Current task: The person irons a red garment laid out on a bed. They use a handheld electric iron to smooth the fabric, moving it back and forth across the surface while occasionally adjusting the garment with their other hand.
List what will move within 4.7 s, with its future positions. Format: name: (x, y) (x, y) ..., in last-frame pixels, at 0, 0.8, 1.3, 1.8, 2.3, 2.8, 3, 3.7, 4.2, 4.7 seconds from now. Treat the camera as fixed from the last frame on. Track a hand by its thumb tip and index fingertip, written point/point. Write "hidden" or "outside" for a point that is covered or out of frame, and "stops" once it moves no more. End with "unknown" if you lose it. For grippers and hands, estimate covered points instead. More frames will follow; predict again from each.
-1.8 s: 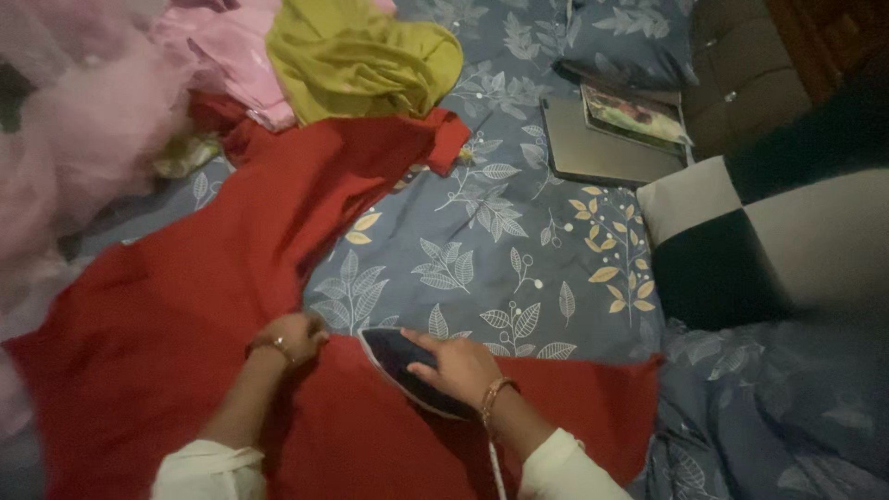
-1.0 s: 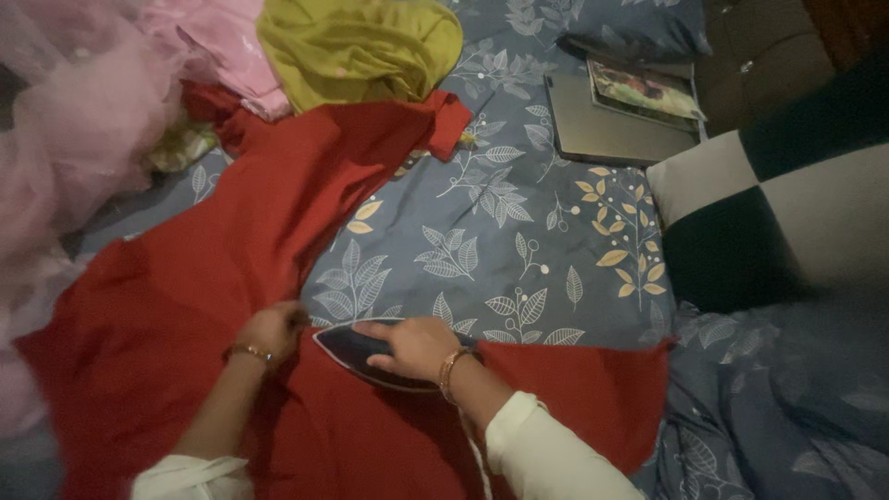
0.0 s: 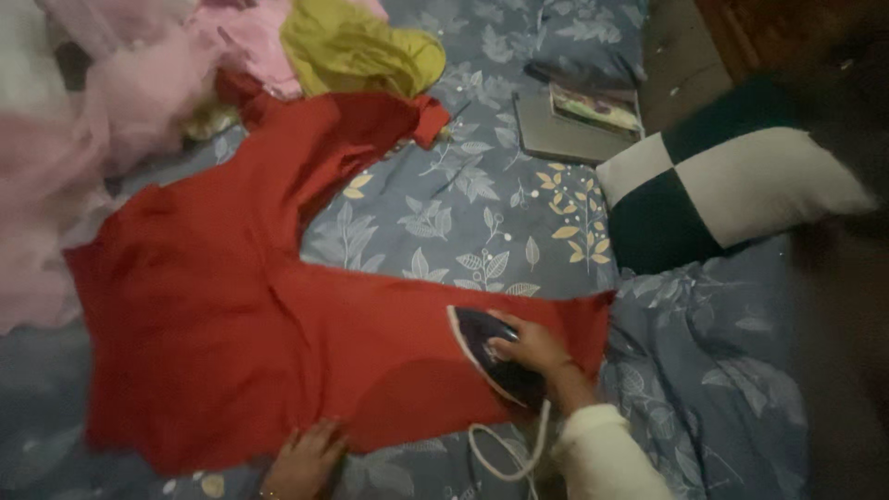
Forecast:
dark blue electric iron: (490, 351) (524, 389) (453, 421) (432, 436) (586, 378) (389, 419) (360, 448) (553, 380) (514, 398) (476, 409)
red trousers: (261, 289) (271, 308) (273, 324) stops
left hand: (331, 455)/(343, 423) (269, 476)/(277, 453) (273, 492)/(285, 454) (277, 499)/(286, 462) outside/(302, 476) outside/(297, 499) outside/(296, 498) outside/(280, 484) outside/(278, 483) outside/(283, 484)
right hand: (491, 346)/(491, 312) (526, 386)/(516, 348) (463, 428)/(439, 392) (444, 440)/(424, 400) (581, 353)/(590, 328) (386, 417)/(384, 370) (361, 458)/(354, 406) (548, 370)/(549, 336) (520, 399)/(498, 366) (489, 413)/(463, 382)

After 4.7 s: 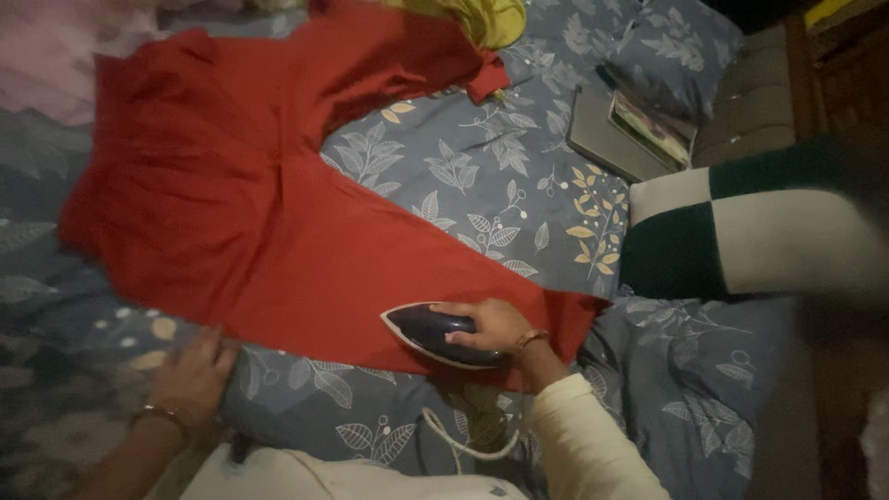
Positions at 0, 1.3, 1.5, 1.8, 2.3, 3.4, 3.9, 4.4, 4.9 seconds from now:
dark blue electric iron: (439, 333) (519, 323) (511, 322) (471, 324) (375, 327) (522, 319) (454, 284) (362, 253) (365, 308)
left hand: (217, 384)/(233, 344) (210, 381)/(227, 347) (209, 381)/(222, 348) (204, 417)/(235, 350) (218, 419)/(242, 352) (199, 399)/(226, 350) (201, 420)/(239, 352) (197, 443)/(242, 361) (197, 405)/(236, 352)
right hand: (450, 341)/(435, 307) (520, 314)/(522, 283) (516, 318)/(517, 286) (475, 322)/(472, 287) (381, 334)/(369, 297) (521, 305)/(531, 277) (455, 273)/(461, 241) (360, 242)/(361, 206) (367, 306)/(363, 268)

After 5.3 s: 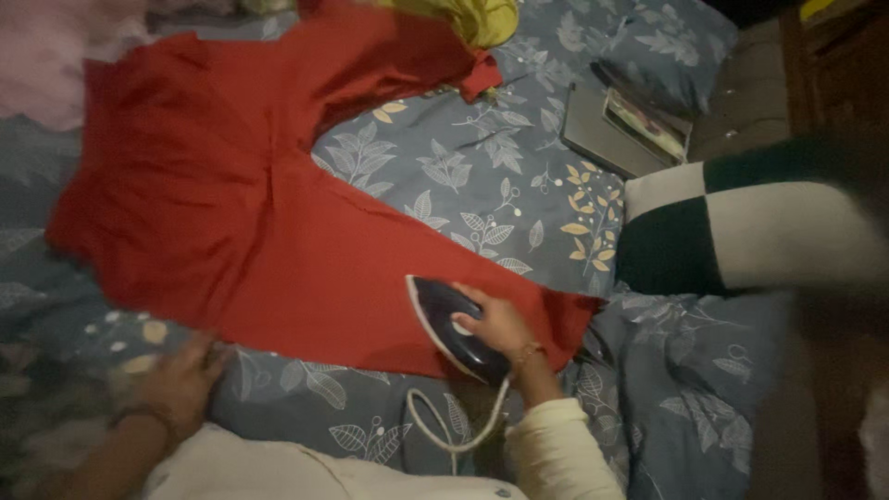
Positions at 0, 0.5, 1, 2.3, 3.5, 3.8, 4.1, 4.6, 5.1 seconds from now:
dark blue electric iron: (454, 328) (493, 339) (366, 333) (514, 320) (315, 323) (382, 282) (476, 285) (483, 342) (353, 342)
left hand: (194, 390)/(228, 352) (214, 381)/(223, 352) (202, 397)/(242, 360) (205, 381)/(236, 349) (212, 423)/(253, 354) (205, 417)/(252, 347) (206, 412)/(251, 341) (212, 396)/(252, 345) (217, 397)/(256, 350)
right hand: (457, 319)/(459, 284) (495, 330)/(496, 297) (369, 337)/(364, 294) (514, 299)/(530, 277) (315, 323)/(316, 281) (379, 269)/(390, 233) (474, 267)/(488, 246) (481, 330)/(493, 298) (355, 349)/(358, 303)

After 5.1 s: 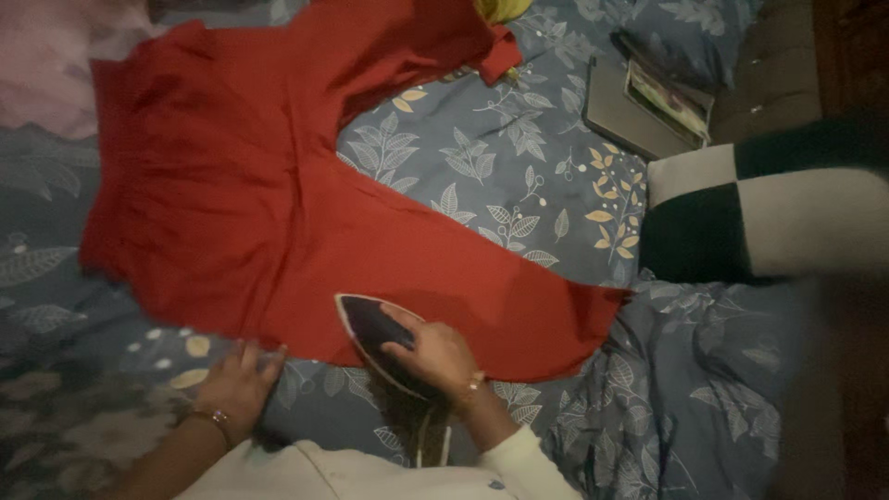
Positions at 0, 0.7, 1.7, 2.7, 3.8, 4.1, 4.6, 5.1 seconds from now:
dark blue electric iron: (385, 343) (402, 275) (472, 361) (533, 380) (514, 377) (480, 378) (400, 353) (470, 294)
left hand: (250, 395)/(285, 349) (234, 408)/(270, 351) (241, 409)/(278, 352) (304, 393)/(359, 351) (297, 409)/(355, 353) (303, 405)/(357, 357) (301, 437)/(348, 371) (289, 425)/(346, 368)
right hand: (387, 350)/(388, 304) (399, 264)/(408, 225) (470, 360)/(475, 316) (534, 373)/(545, 337) (512, 369)/(528, 333) (480, 376)/(488, 335) (399, 351)/(402, 306) (472, 280)/(487, 248)

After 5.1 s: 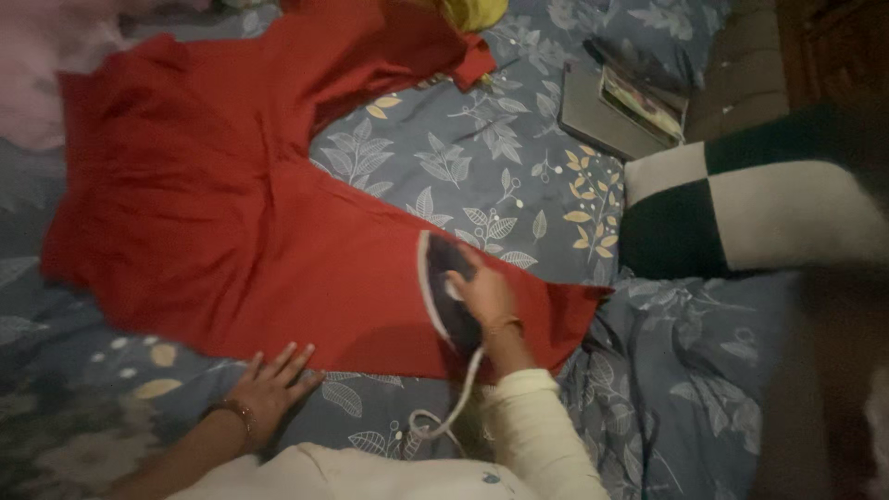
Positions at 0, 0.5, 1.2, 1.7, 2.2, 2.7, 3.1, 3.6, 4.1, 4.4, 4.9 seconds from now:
dark blue electric iron: (449, 292) (520, 337) (373, 332) (462, 303) (494, 338) (472, 342) (440, 346) (486, 354) (472, 354) (466, 351) (459, 356)
left hand: (269, 430)/(326, 371) (265, 429)/(320, 371) (288, 418)/(326, 374) (260, 446)/(310, 373) (286, 402)/(285, 350) (290, 405)/(289, 351) (288, 399)/(288, 347) (378, 357)/(365, 303) stops
right hand: (450, 277)/(464, 246) (520, 322)/(536, 295) (376, 332)/(379, 289) (468, 303)/(464, 262) (519, 345)/(519, 327) (505, 348)/(494, 331) (468, 353)/(463, 334) (513, 368)/(505, 348) (501, 365)/(488, 349) (489, 360)/(479, 343) (478, 366)/(476, 346)

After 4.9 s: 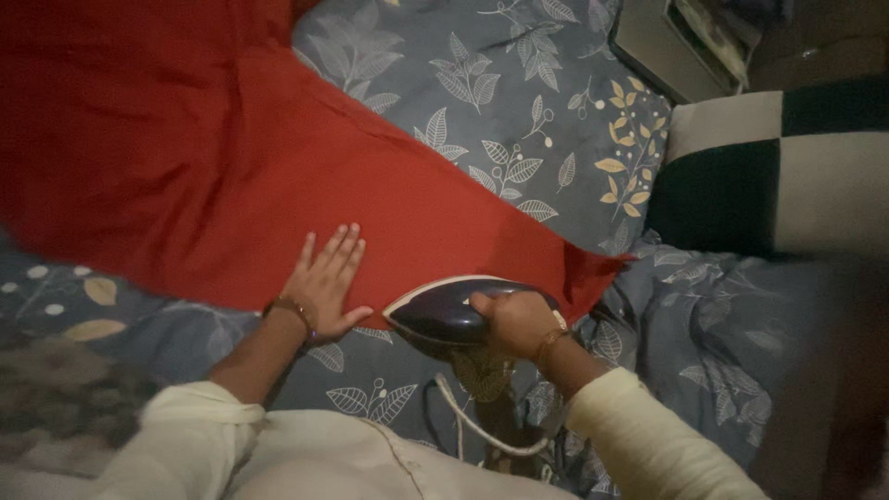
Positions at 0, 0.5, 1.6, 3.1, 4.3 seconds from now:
dark blue electric iron: (458, 314) (486, 290) (478, 325) (483, 283) (475, 245)
red trousers: (233, 78) (233, 78) (245, 79) (238, 62) (228, 59)
left hand: (370, 308)/(361, 242) (368, 346)/(375, 330) (368, 344)/(376, 332) (393, 225)/(398, 215) (414, 167)/(401, 164)
right hand: (478, 328)/(479, 305) (509, 295)/(515, 280) (507, 334)/(498, 317) (503, 286)/(511, 274) (488, 256)/(501, 244)

